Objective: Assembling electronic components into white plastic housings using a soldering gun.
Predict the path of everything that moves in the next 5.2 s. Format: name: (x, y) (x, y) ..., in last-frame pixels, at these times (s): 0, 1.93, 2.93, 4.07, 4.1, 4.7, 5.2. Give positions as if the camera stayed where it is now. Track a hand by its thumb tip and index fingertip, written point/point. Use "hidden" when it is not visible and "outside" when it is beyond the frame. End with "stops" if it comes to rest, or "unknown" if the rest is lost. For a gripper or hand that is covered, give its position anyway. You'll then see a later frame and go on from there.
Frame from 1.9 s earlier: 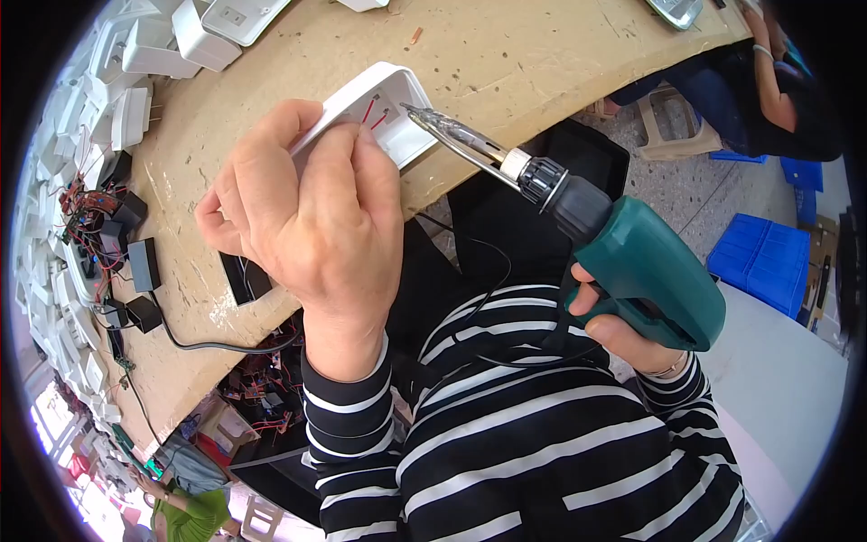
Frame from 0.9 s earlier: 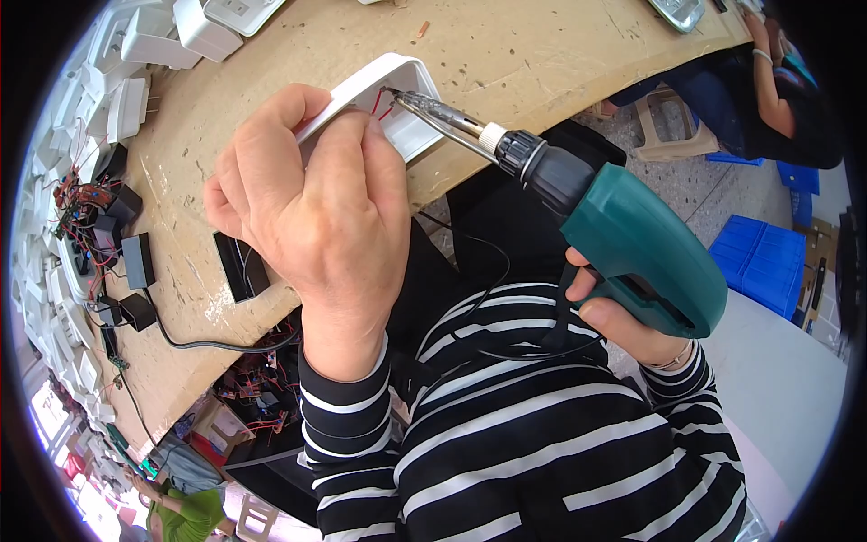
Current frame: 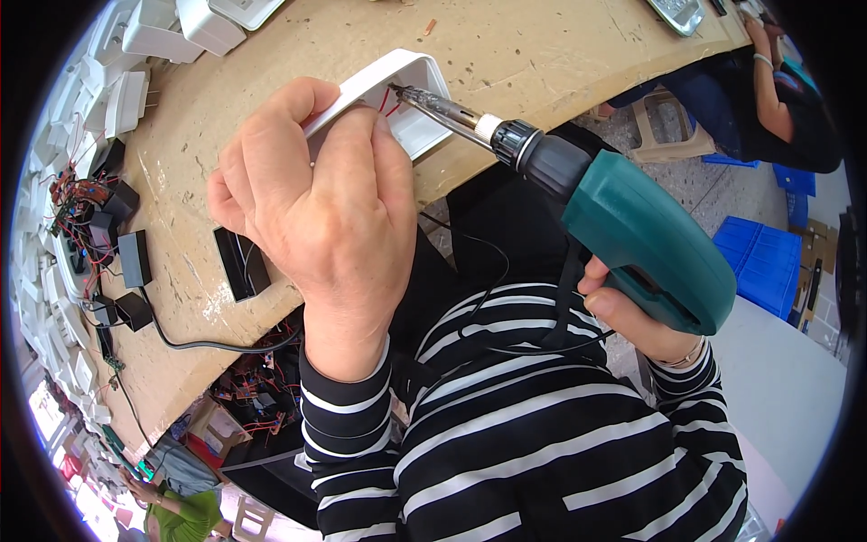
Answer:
green soldering gun: (610, 214) (613, 225) (688, 204) (685, 125) (695, 130) (688, 121) (696, 147)
black module with red wires: (241, 264) hidden (263, 244) hidden hidden hidden hidden
white plastic housing: hidden hidden (130, 111) (130, 111) (130, 111) (159, 152) (287, 125)
right hand: (578, 297)/(599, 223) (577, 300)/(603, 215) (651, 283)/(665, 193) (676, 213)/(663, 106) (676, 218)/(665, 106) (665, 190)/(655, 102) (667, 223)/(663, 125)

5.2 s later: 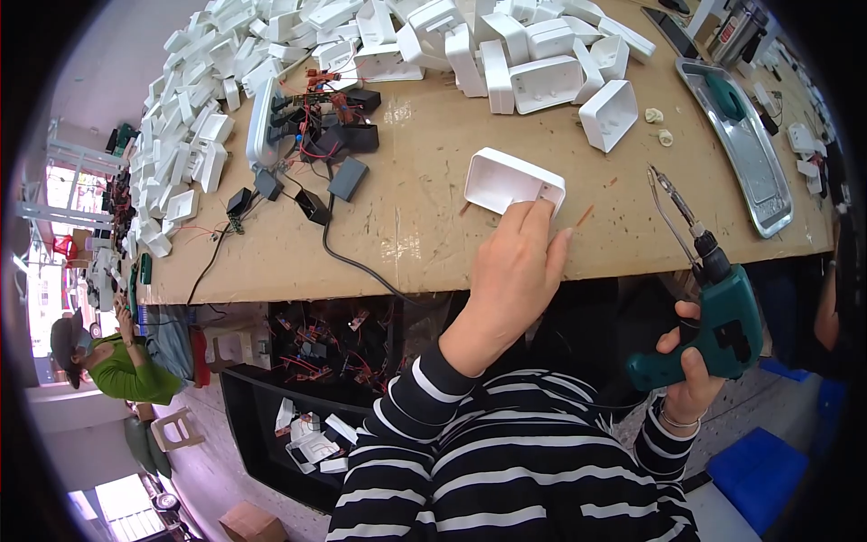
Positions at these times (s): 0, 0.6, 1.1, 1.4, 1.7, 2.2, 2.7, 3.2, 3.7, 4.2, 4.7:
green soldering gun: (725, 309) (721, 303) (734, 271) (677, 202) (651, 198) (633, 199) (640, 220) (633, 222) (629, 220) (617, 225) (634, 243)
black module with red wires: (313, 206) (313, 206) (277, 217) (320, 223) (380, 231) (418, 258) (426, 257) (422, 251) (423, 248) (412, 248) (414, 249)
left hand: (563, 235)/(547, 204) (317, 148)/(281, 166) (250, 163)/(255, 157) (340, 183)/(335, 172) (481, 220)/(480, 204) (521, 250)/(531, 235) (535, 256)/(541, 243) (525, 250)/(531, 241) (520, 271)/(522, 259) (509, 286)/(522, 270) (513, 285)/(524, 274)
right hand: (689, 349)/(712, 292) (684, 350)/(704, 287) (708, 325)/(706, 251) (664, 255)/(646, 182) (636, 231)/(616, 179) (631, 241)/(603, 184) (625, 267)/(603, 207) (622, 262)/(601, 210) (571, 279)/(597, 215) (566, 288)/(582, 239) (572, 300)/(599, 242)

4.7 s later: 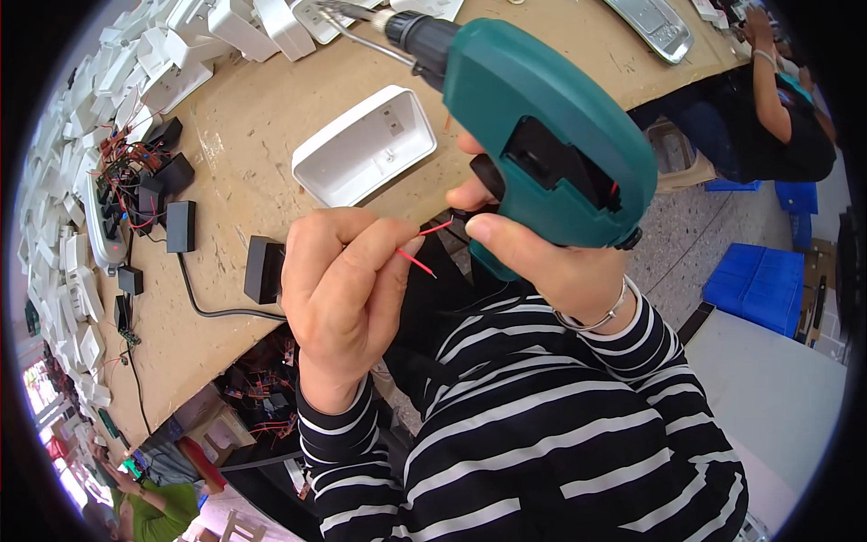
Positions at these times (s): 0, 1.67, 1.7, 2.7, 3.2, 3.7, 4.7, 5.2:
green soldering gun: (528, 115) (636, 255) (628, 257) (588, 252) (585, 223) (652, 212) (505, 114) (520, 116)
white plastic housing: (364, 149) (369, 139) (370, 140) (367, 133) (370, 132) (371, 137) (363, 145) (363, 145)
left hand: (402, 242)/(402, 225) (373, 175)/(364, 165) (372, 173)/(362, 163) (364, 151)/(355, 152) (374, 153)/(361, 148) (387, 172)/(378, 169) (384, 236)/(378, 225) (398, 237)/(388, 227)
right hand: (482, 223)/(480, 134) (591, 320)/(600, 244) (584, 319)/(601, 240) (557, 310)/(566, 240) (566, 305)/(564, 234) (572, 285)/(588, 212) (443, 213)/(425, 142) (451, 204)/(441, 119)

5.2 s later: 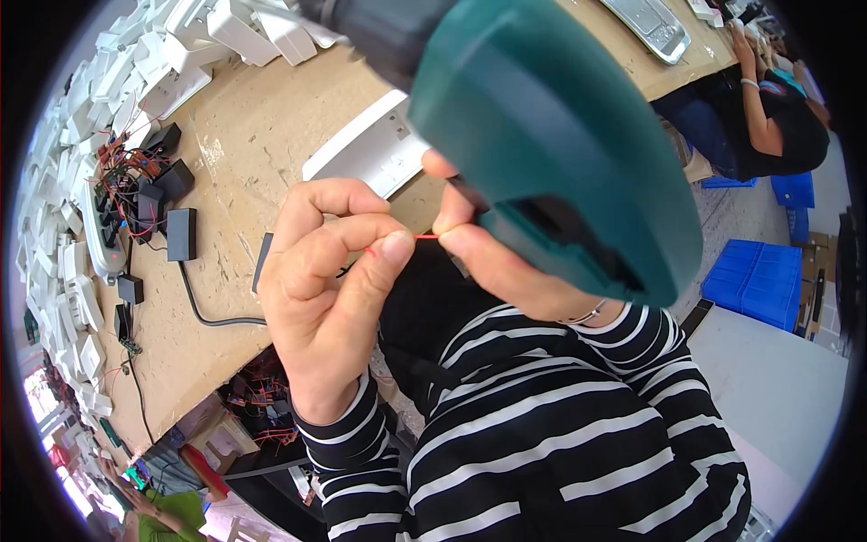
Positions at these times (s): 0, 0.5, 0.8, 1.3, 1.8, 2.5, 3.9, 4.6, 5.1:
green soldering gun: (528, 122) (656, 257) (610, 266) (592, 259) (591, 223) (588, 203) (585, 208) stops
black module with red wires: (263, 264) (277, 273) (282, 265) stops
left hand: (407, 243)/(396, 233) (382, 168)/(378, 163) (380, 161)/(375, 156) (379, 162)/(373, 155) (379, 164)/(374, 157) (382, 156)/(371, 151) stops
right hand: (460, 210)/(450, 125) (606, 313)/(605, 254) (580, 325)/(582, 256) (568, 321)/(574, 245) (577, 290)/(577, 215) (582, 274)/(584, 192) (580, 284)/(586, 197) stops

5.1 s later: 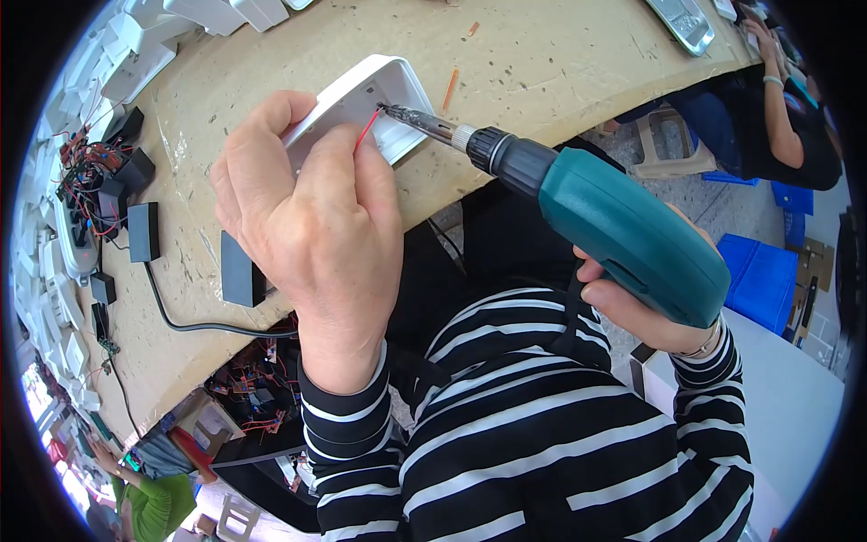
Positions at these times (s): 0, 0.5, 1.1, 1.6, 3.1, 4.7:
green soldering gun: (593, 214) (637, 231) (676, 242) (684, 236) (682, 229) (683, 222)
white plastic housing: (359, 117) (359, 115) (354, 124) (346, 135) stops
left hand: (354, 138)/(342, 132) (354, 139)/(344, 129) (376, 158)/(359, 130) (380, 185)/(365, 149) (400, 220)/(413, 196) (392, 202)/(403, 161)
right hand: (582, 295)/(594, 200) (599, 303)/(616, 220) (632, 320)/(641, 241) (638, 321)/(640, 244) (636, 312)/(634, 235) (637, 304)/(637, 222)

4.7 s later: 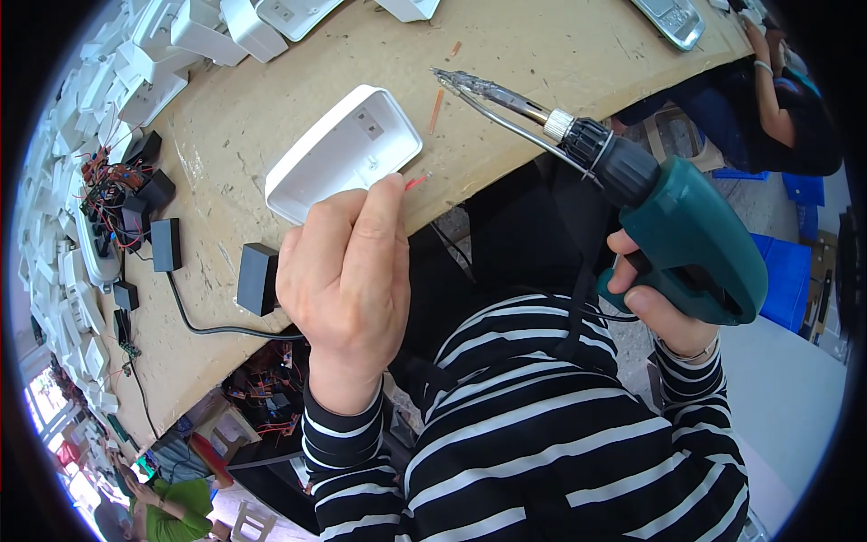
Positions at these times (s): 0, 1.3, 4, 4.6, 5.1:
green soldering gun: (671, 220) (612, 236) (571, 205) (571, 211) (580, 214)
white plastic housing: (343, 154) (350, 142) hidden (351, 139) (351, 138)
left hand: (389, 215)/(394, 178) (340, 161)/(339, 151) unknown
right hand: (627, 304)/(624, 223) (588, 303)/(597, 219) (557, 275)/(560, 195) (557, 275)/(563, 199) (564, 278)/(566, 195)

